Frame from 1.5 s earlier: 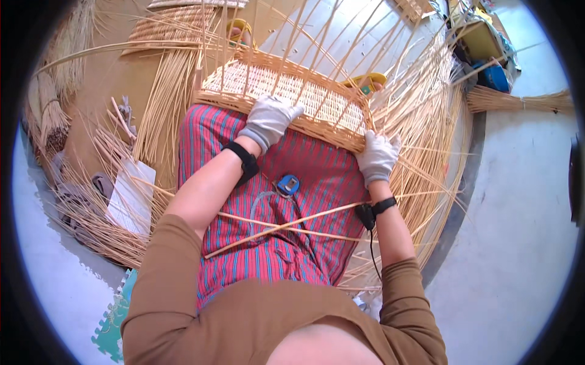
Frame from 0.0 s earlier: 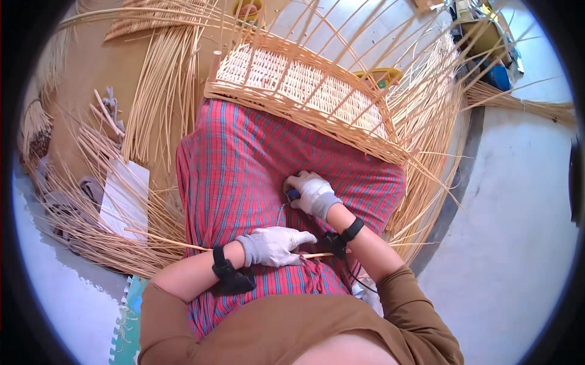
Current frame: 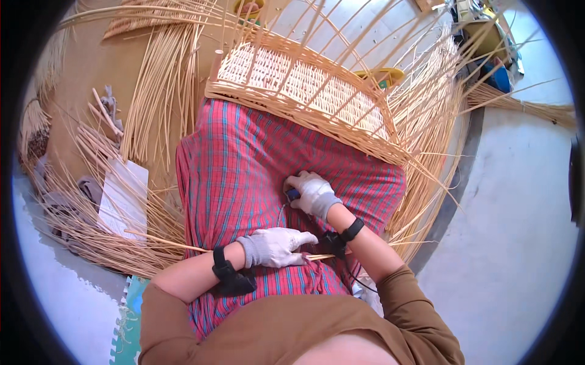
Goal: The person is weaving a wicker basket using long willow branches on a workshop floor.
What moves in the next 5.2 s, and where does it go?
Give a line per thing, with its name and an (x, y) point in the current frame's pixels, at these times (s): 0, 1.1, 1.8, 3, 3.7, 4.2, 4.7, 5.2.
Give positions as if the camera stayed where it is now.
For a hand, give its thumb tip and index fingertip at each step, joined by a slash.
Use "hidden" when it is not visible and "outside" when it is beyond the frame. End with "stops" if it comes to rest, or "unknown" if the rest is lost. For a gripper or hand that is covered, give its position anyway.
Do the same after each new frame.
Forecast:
long loose willow branch: (315, 256) (320, 259) (318, 257) (320, 257) (311, 256) (311, 256) (373, 256) (379, 261)
left hand: (305, 261)/(315, 241) (307, 261)/(316, 243) (305, 265)/(309, 252) (307, 263)/(303, 254) (336, 338)/(318, 324) outside/(284, 352) (346, 277)/(337, 269) (337, 270)/(335, 261)
right hand: (295, 204)/(289, 189) (283, 202)/(283, 189) (280, 200)/(282, 189) (279, 199)/(282, 189) (278, 200)/(281, 190) (278, 199)/(281, 186) (318, 259)/(317, 249) (314, 263)/(315, 254)

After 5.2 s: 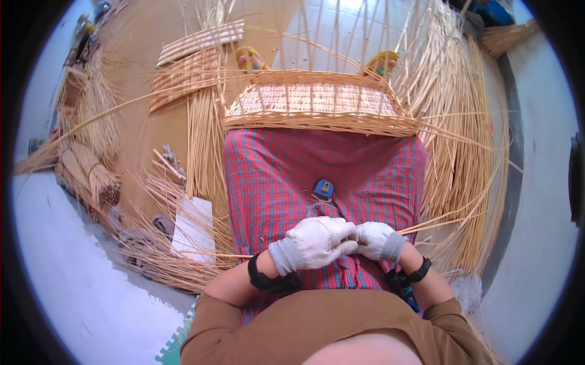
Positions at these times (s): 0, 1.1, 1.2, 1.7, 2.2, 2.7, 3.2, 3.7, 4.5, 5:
partly woven wicker basket: (320, 102) (320, 102) (320, 102) (320, 102) (320, 102) (306, 97) (319, 98) (457, 69) (334, 98) (332, 97)
long loose willow branch: (398, 233) (383, 185) (386, 177) (387, 185) (333, 202) (358, 251) (355, 224) stops
left hand: (353, 248)/(352, 240) (316, 198)/(320, 191) (315, 196)/(320, 188) (311, 201)/(321, 191) (180, 202)/(185, 189) (383, 125)/(397, 102) (377, 182)/(381, 134) (491, 188)/(533, 115) (264, 89)/(276, 77) (258, 72)/(271, 81)
right hand: (346, 253)/(351, 245) (400, 187)/(399, 181) (387, 196)/(386, 190) (368, 206)/(366, 200) (360, 212)/(358, 199) (348, 250)/(340, 238) (416, 130)/(434, 96) (518, 124)/(535, 111) (387, 121)/(406, 103) (385, 122)/(402, 100)

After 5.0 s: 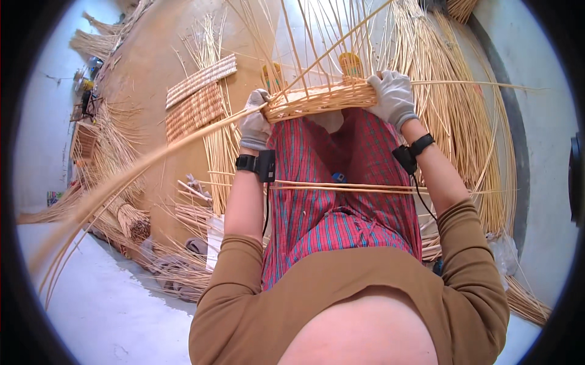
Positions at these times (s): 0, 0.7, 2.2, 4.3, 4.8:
blue tape measure: (338, 179) (338, 180) (401, 86) (403, 76) (392, 76)
left hand: (255, 91)/(266, 96) (274, 119)/(259, 91) (250, 122)/(254, 118) (262, 97)/(265, 90) (261, 96)/(270, 91)
right hand: (364, 104)/(372, 82) (353, 187)/(336, 179) (391, 86)/(388, 90) (396, 75)/(399, 74) (391, 79)/(386, 77)

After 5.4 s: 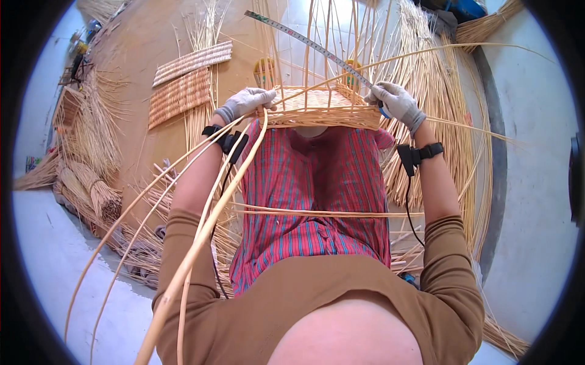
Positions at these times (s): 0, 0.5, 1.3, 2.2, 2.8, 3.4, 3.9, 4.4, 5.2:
partly woven wicker basket: (320, 108) (321, 108) (316, 108) (319, 107) (316, 80) (300, 49) (276, 37) (258, 30) (255, 30)
blue tape measure: (384, 107) (403, 140) (396, 146) (400, 141) (405, 120) (420, 68) (359, 20) outside outside
left hand: (276, 95)/(271, 104) (246, 122)/(247, 107) (255, 116)/(248, 105) (243, 119)/(240, 107) (238, 79)/(237, 52) (178, 10)/outside (179, 12)/outside (180, 25)/(174, 10) (179, 31)/(171, 13)
right hand: (374, 86)/(368, 93) (390, 112)/(387, 114) (383, 129)/(387, 126) (382, 128)/(383, 123) (374, 86)/(385, 57) (400, 17)/outside outside outside outside

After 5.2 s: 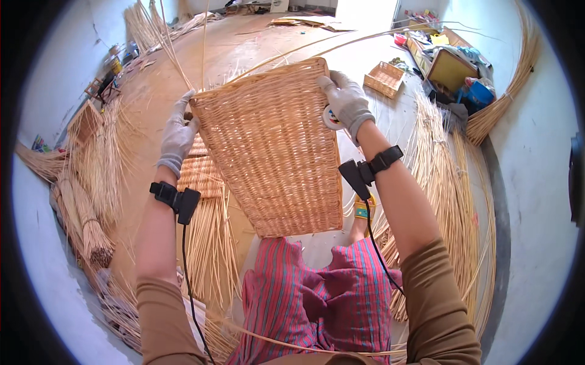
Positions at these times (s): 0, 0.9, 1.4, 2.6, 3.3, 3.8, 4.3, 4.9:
partly woven wicker basket: (276, 148) (280, 152) (285, 151) (348, 232) (342, 240) (345, 241) (343, 241) (341, 245)
blue tape measure: (334, 117) (356, 124) (368, 127) outside stops
left hand: (197, 118)/(192, 93) (211, 123)/(205, 89) (198, 129)/(211, 86) (249, 124)/(266, 157) (280, 225)/(284, 227) (278, 233)/(287, 237) (285, 221)/(285, 227) (268, 219)/(283, 225)
right hand: (321, 77)/(327, 76) (346, 82)/(350, 79) (358, 85)/(360, 82) (442, 157)/(447, 157) (406, 227)/(409, 225) (414, 227)/(412, 228) (418, 220)/(419, 216) (296, 308)/(296, 294)

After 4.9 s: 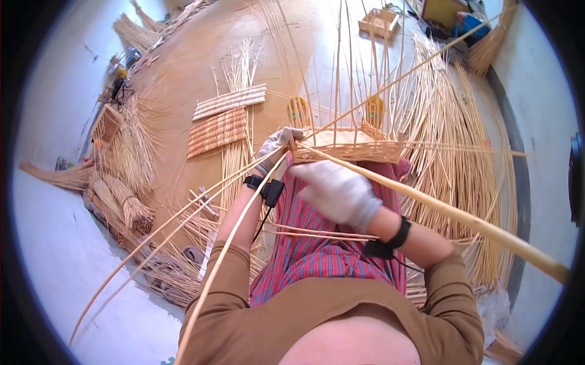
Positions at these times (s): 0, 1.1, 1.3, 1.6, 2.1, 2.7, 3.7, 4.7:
partly woven wicker basket: (346, 144) (341, 147) (340, 146) (333, 146) (341, 148) (340, 150) (345, 153) (345, 153)
willow weaving strand: (224, 246) (331, 198) (344, 169) (364, 147) (357, 131) (314, 116) (369, 126) (397, 156)
left hand: (288, 130)/(300, 136) (304, 171)/(306, 152) (308, 172)/(306, 154) (314, 164)/(307, 151) (316, 160)/(311, 156) (313, 157)/(308, 154) (309, 158)/(307, 153) (305, 156)/(302, 149)
right hand: (313, 182)/(312, 170) (333, 221)/(326, 204) (358, 188)/(352, 181) (379, 149)/(371, 146) (367, 130)/(363, 124) (320, 114)/(331, 88) (322, 171)/(317, 134) (340, 167)/(335, 139)

